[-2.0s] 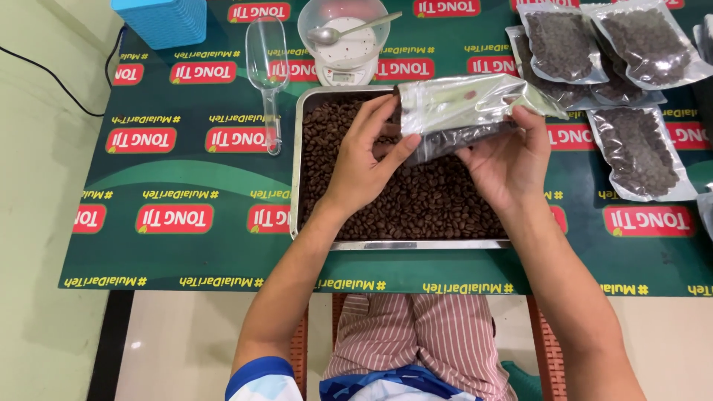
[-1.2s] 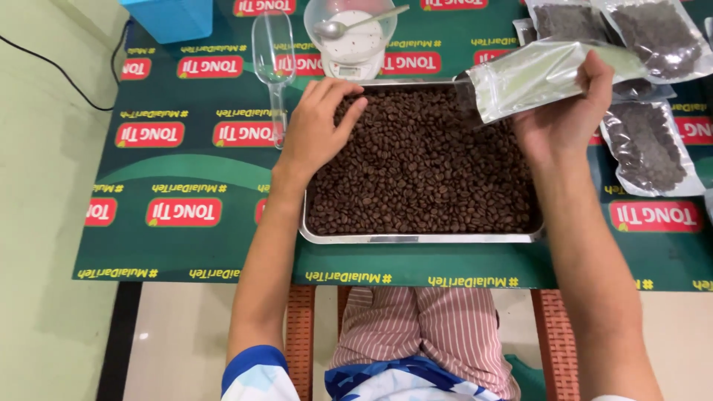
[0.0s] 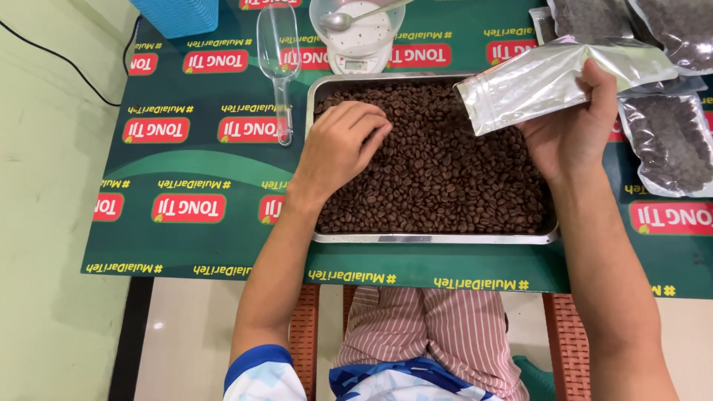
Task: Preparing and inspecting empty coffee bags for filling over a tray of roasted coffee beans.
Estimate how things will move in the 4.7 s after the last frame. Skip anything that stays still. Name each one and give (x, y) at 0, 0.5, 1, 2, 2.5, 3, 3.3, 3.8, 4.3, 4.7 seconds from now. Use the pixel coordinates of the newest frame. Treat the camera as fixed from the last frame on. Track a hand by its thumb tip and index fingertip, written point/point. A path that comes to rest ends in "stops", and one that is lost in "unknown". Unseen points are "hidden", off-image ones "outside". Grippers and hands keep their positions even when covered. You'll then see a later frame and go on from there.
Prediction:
silver foil pouch: (554, 81) (554, 84) (556, 83) (563, 81) (563, 80) (550, 85) (555, 82) (578, 75) (610, 62) (608, 63)
clear plastic scoop: (280, 60) (280, 60) (283, 40) (383, 94) (381, 90) (377, 88) (377, 89) (375, 87) (377, 87) (371, 82)
left hand: (390, 128)/(384, 126) (297, 104)/(268, 104) (281, 87)/(269, 93) (351, 114)/(323, 119) (348, 108)/(319, 120) (346, 106)/(318, 119) (347, 106)/(319, 120) (346, 105)/(320, 118) (346, 106)/(319, 119) (341, 102)/(313, 116)
right hand: (586, 64)/(555, 58) (583, 66)/(555, 59) (588, 64)/(557, 56) (590, 66)/(565, 58) (590, 67)/(570, 62) (574, 73)/(548, 66) (582, 68)/(556, 61) (604, 66)/(575, 56) (637, 56)/(605, 47) (632, 57)/(598, 52)

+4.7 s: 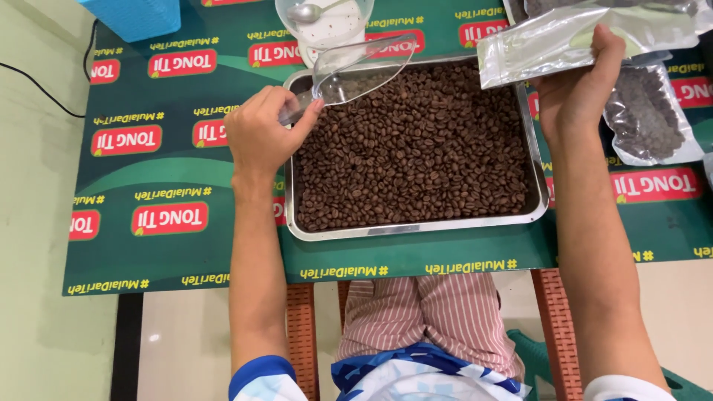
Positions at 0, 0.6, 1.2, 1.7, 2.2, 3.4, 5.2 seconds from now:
silver foil pouch: (579, 40) (487, 25) (405, 33) (375, 47) (414, 77) (523, 85) (572, 80)
clear plastic scoop: (346, 76) (312, 58) (293, 53) (291, 49) (306, 53) (360, 80) (384, 125)
left hand: (317, 98)/(290, 115) (288, 89)/(263, 111) (277, 86)/(252, 110) (272, 83)/(252, 107) (287, 87)/(262, 109) (329, 101)/(302, 122) (353, 130)/(320, 136)
right hand: (601, 33)/(568, 30) (509, 10)/(480, 8) (425, 12)/(409, 16) (383, 31)/(387, 35) (416, 64)/(400, 68) (550, 108)/(515, 97) (606, 69)/(610, 87)

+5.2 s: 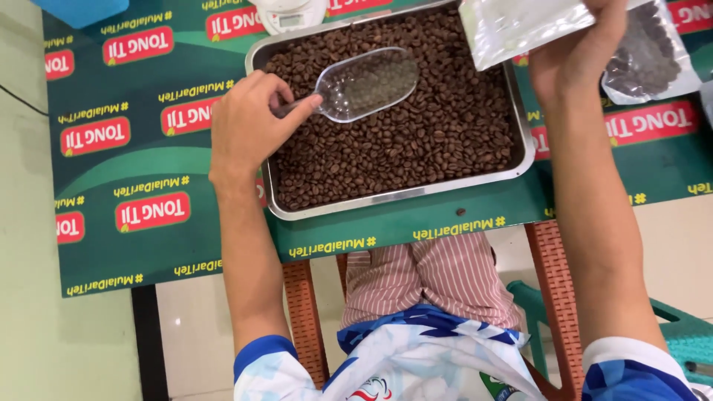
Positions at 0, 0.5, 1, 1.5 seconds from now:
silver foil pouch: (546, 17) (451, 108) (395, 130) (386, 128)
clear plastic scoop: (350, 90) (301, 119) stops
left hand: (317, 99)/(284, 110) (287, 82)/(348, 91) (363, 146)/(356, 120) (362, 139)/(358, 118)
right hand: outside/(588, 20) (466, 124)/(474, 91) (433, 175)/(418, 173) (425, 183)/(422, 156)

